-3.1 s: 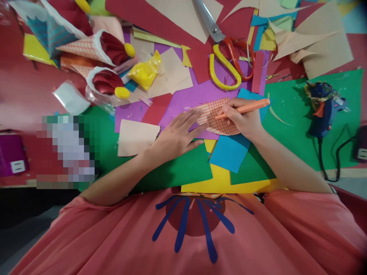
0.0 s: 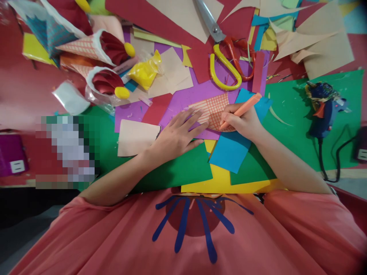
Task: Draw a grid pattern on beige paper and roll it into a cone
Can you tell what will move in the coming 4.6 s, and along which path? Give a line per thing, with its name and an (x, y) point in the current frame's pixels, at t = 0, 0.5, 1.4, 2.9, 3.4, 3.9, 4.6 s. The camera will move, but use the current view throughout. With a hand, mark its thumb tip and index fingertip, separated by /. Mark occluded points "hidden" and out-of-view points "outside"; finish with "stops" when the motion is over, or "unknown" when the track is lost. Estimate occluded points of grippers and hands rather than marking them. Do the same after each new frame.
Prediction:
orange marker pen: (241, 112) (248, 109) (237, 110) stops
beige paper with orange grid: (213, 112) (218, 117) (221, 126) (217, 117) (217, 116) (215, 114) (215, 113)
left hand: (203, 141)/(209, 124) (203, 143)/(210, 129) (206, 153)/(214, 136) (203, 145)/(210, 129) (203, 144)/(209, 131) (201, 143)/(208, 129) (201, 143)/(210, 126)
right hand: (221, 115)/(224, 126) (227, 102)/(224, 112) (218, 106)/(218, 114) (214, 108)/(214, 113) (215, 109)/(215, 118) (216, 108)/(216, 115) (218, 110)/(217, 119)

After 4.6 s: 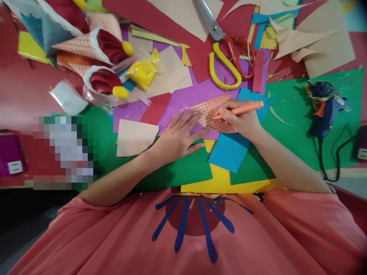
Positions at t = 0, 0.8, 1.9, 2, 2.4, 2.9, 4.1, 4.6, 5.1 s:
orange marker pen: (238, 111) (237, 112) (241, 111) (241, 110) (237, 114) (246, 108) (236, 110) (238, 111) (239, 110)
beige paper with orange grid: (214, 113) (215, 112) (215, 113) (215, 113) (215, 113) (221, 123) (220, 124) (220, 125) (218, 117)
left hand: (201, 142)/(210, 126) (201, 143)/(211, 126) (201, 142)/(210, 128) (200, 142)/(210, 128) (201, 142)/(211, 128) (202, 148)/(211, 136) (202, 147)/(212, 136) (202, 147)/(212, 136) (201, 142)/(208, 128)
right hand: (217, 109)/(217, 119) (216, 111)/(218, 122) (219, 114)/(225, 125) (220, 112)/(227, 124) (218, 119)/(225, 128) (226, 102)/(222, 112) (217, 107)/(219, 116) (218, 109)/(220, 119) (220, 107)/(218, 115)

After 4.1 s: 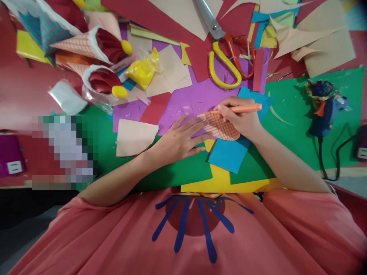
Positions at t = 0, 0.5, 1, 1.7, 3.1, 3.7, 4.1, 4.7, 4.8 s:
beige paper with orange grid: (220, 124) (220, 124) (218, 116) (218, 115) (215, 110) (215, 110) (215, 110) (219, 116) (219, 116)
left hand: (202, 146)/(212, 136) (202, 146)/(212, 135) (201, 141)/(207, 128) stops
right hand: (217, 106)/(218, 116) (218, 109)/(219, 118) (220, 106)/(218, 115) (215, 110)/(217, 120) (216, 113)/(218, 123) (217, 113)/(222, 124) (218, 116)/(222, 125) (217, 107)/(216, 110) (220, 104)/(219, 109)

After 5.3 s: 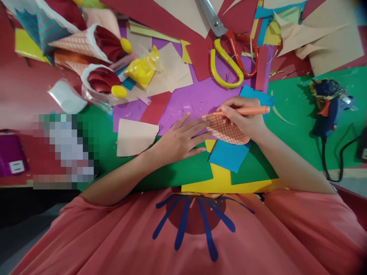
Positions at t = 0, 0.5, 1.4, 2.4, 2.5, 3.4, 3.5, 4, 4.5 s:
beige paper with orange grid: (226, 127) (226, 127) (227, 126) (223, 117) stops
left hand: (204, 147)/(211, 133) (203, 146)/(210, 131) (202, 145)/(210, 131) (201, 139)/(207, 123) stops
right hand: (217, 108)/(219, 116) (218, 108)/(220, 117) (222, 106)/(226, 118) (218, 110)/(220, 120) (218, 109)/(218, 118) (218, 112)/(219, 123) (218, 112)/(221, 124) (221, 120)/(227, 130) (218, 106)/(219, 113)

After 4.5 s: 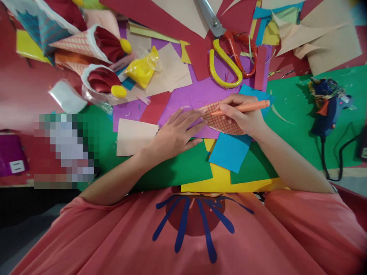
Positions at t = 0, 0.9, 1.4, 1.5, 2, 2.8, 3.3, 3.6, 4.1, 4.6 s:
orange marker pen: (240, 109) (231, 108) (230, 109) (231, 109) (232, 110) (237, 112) (237, 112) (237, 113) (238, 114) (241, 107)
right hand: (217, 105)/(218, 113) (213, 106)/(209, 107) (213, 107)/(208, 108) (214, 106)/(209, 109) (215, 106)/(212, 112) (217, 110)/(217, 121) (218, 112)/(219, 123) (218, 113)/(220, 124) (219, 116)/(223, 127) (219, 101)/(223, 115)

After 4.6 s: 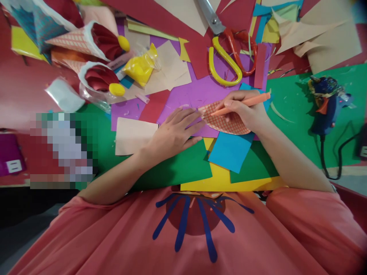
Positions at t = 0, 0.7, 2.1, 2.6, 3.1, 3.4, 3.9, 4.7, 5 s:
orange marker pen: (241, 105) (234, 109) (233, 109) (233, 110) (233, 111) (235, 111) (237, 114) (239, 114) (235, 110)
right hand: (219, 99)/(223, 114) (216, 106)/(213, 113) (216, 106)/(215, 112) (215, 108)/(214, 114) (214, 109)/(214, 115) (214, 110)/(215, 117) (215, 113)/(218, 122) (216, 117)/(224, 126) (215, 108)/(214, 114)

